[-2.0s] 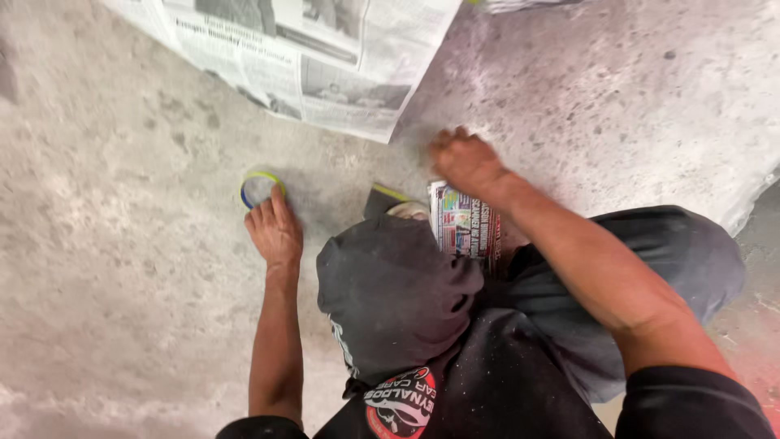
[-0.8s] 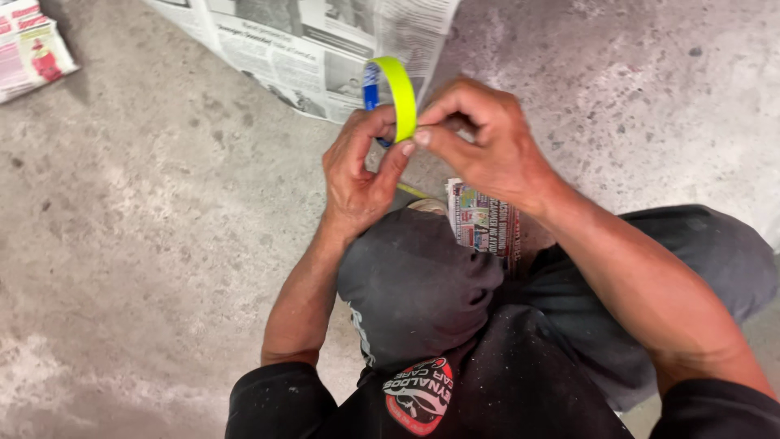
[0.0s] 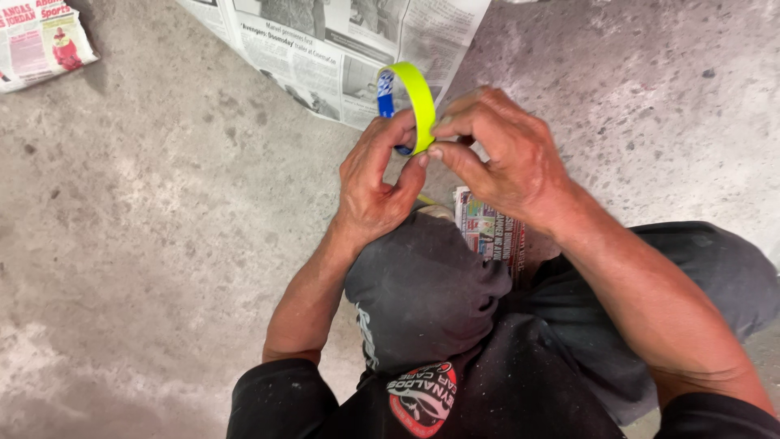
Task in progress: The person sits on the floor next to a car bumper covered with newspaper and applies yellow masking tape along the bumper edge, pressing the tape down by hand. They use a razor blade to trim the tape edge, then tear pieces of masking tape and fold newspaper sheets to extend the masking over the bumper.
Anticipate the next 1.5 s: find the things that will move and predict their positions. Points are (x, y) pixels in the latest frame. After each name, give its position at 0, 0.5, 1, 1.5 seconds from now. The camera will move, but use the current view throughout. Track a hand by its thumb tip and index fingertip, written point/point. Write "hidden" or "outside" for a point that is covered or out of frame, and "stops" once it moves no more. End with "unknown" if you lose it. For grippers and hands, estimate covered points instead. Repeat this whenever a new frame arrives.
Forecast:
yellow masking tape roll: (406, 109) (391, 113) (417, 114) (414, 79)
left hand: (418, 156)/(411, 113) (403, 155)/(398, 119) (411, 161)/(425, 140) (446, 126)/(448, 92)
right hand: (432, 155)/(444, 132) (431, 159)/(417, 111) (452, 124)/(446, 94) (470, 153)/(538, 66)

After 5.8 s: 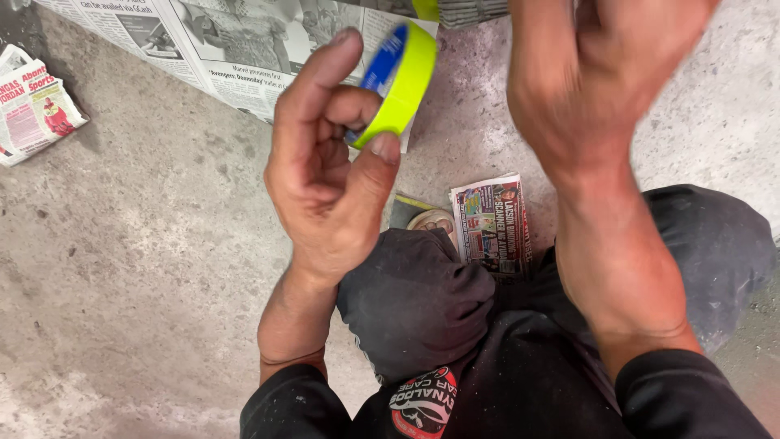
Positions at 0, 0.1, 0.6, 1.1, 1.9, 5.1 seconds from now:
yellow masking tape roll: (392, 88) (385, 74) (372, 86) (375, 90) (354, 89) hidden
left hand: (391, 141)/(343, 60) (398, 132)/(350, 67) (415, 137)/(419, 107) (404, 140)/(402, 106) (414, 122)/(407, 83) outside
right hand: outside (486, 73)/(512, 58) (423, 124)/(436, 103) (438, 113)/(438, 88) (453, 113)/(489, 61) outside

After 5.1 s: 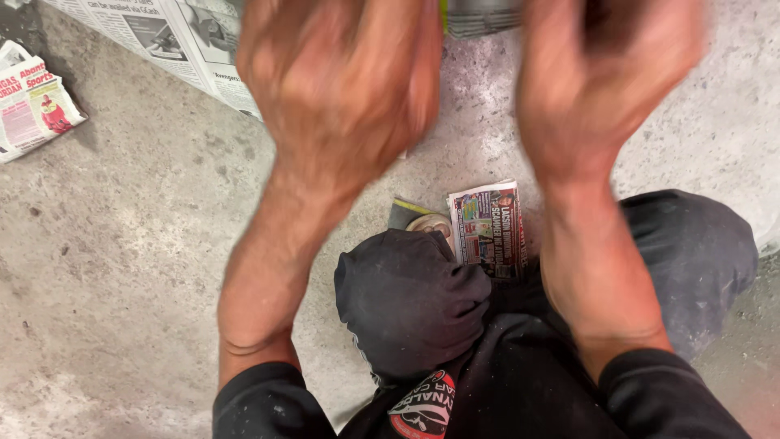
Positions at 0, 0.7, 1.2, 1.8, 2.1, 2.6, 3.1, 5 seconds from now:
yellow masking tape roll: hidden (372, 101) (365, 112) (353, 82) (383, 55) (198, 48) (286, 1) (325, 75)
torn piece of yellow tape: hidden hidden hidden (445, 93) (456, 94) (571, 15) outside hidden
left hand: (402, 4)/outside (391, 145)/(414, 97) (386, 153)/(391, 103) (418, 115)/(394, 101) (401, 131)/(409, 97) (308, 94)/(315, 56) outside (364, 79)/(332, 11)
right hand: outside (413, 126)/(422, 118) (420, 125)/(413, 94) (425, 139)/(472, 39) (444, 107)/(463, 97) (575, 47)/(566, 46) outside (613, 151)/(626, 118)

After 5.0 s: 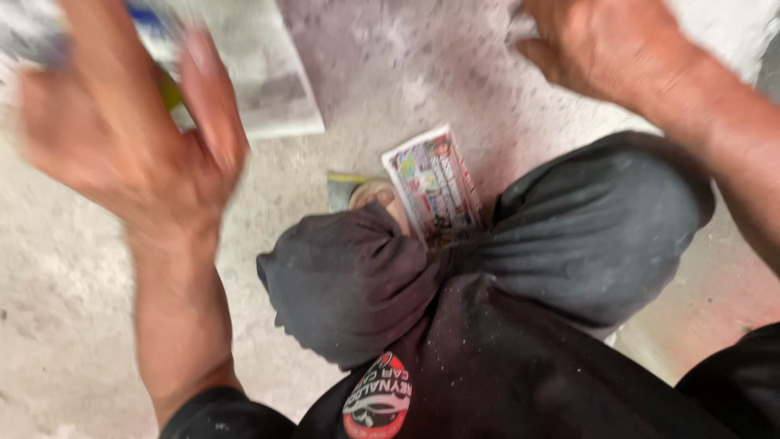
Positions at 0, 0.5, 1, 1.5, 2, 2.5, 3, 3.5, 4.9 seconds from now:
yellow masking tape roll: (144, 59) (284, 161) (315, 171) (399, 128) (271, 220) hidden hidden hidden hidden
folded Abante tabloid newspaper: (434, 187) (434, 187) (434, 187) (457, 190) (365, 177) (290, 182) (286, 180) (236, 214) (216, 209)
dark flat blade with yellow-taped edge: (345, 191) (345, 191) (345, 191) (345, 191) (345, 191) (345, 191) (330, 191) (315, 191) (327, 205)
left hand: (199, 52)/outside (294, 164)/(289, 143) (341, 172)/(332, 156) (430, 180)/(436, 140) (294, 221)/(287, 238) (339, 270)/(321, 250) (346, 200)/(293, 168) (328, 200)/(294, 179) (337, 185)/(320, 183)
right hand: (538, 65)/(544, 23) (498, 196)/(486, 155) (486, 208)/(475, 185) (526, 216)/(522, 202) (505, 182)/(499, 171) (485, 95)/(466, 72) (349, 182)/(339, 165) (330, 200)/(334, 161) (319, 185)/(315, 175)

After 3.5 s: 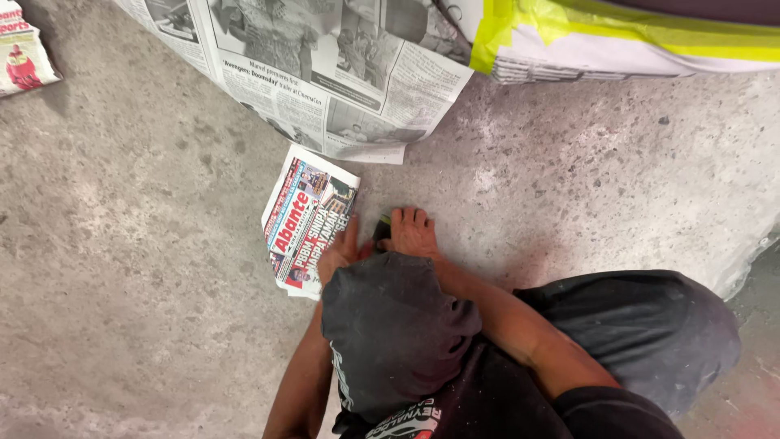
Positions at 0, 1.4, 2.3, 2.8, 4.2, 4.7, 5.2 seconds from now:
folded Abante tabloid newspaper: (310, 222) (299, 210) stops
dark flat blade with yellow-taped edge: (383, 229) (402, 248) (714, 168) (737, 76) (776, 34) (725, 91) (710, 92)
left hand: (373, 239)/(352, 210) (389, 230)/(376, 223) (543, 78)/outside (558, 54)/outside (571, 37)/outside (468, 78)/(549, 5) (447, 85)/(531, 22)
right hand: (376, 240)/(394, 209) (381, 225)/(382, 215) (684, 160)/(728, 143) (686, 68)/(696, 55) (679, 43)/(721, 2) (596, 114)/(657, 59) (613, 113)/(637, 83)

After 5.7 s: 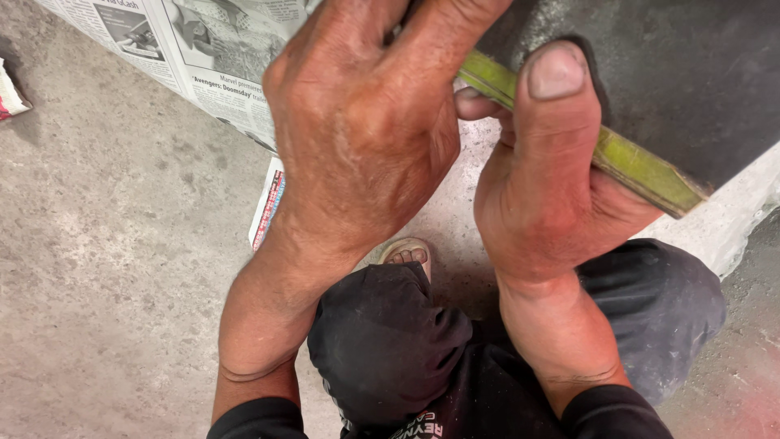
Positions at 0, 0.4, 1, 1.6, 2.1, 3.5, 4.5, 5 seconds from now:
yellow masking tape roll: hidden (405, 151) (406, 153) (384, 154) (402, 138) (419, 159) (478, 188) (472, 180)
dark flat blade with yellow-taped edge: (652, 73) (631, 84) (620, 75) (611, 96) (632, 93) (633, 74) (673, 74) (558, 77)
left hand: (416, 71)/(451, 27) (369, 60)/(375, 31) (389, 27)/(400, 36) (393, 82)/(396, 32) (433, 54)/(429, 24) (452, 84)/(450, 18) (531, 108)/(531, 1) (518, 101)/outside
right hand: (563, 82)/(550, 80) (522, 73)/(469, 124) (502, 97)/(472, 90) (537, 135)/(484, 123) (578, 142)/(519, 116) (552, 95)/(578, 60) (635, 91)/(662, 46) (562, 97)/(589, 46)

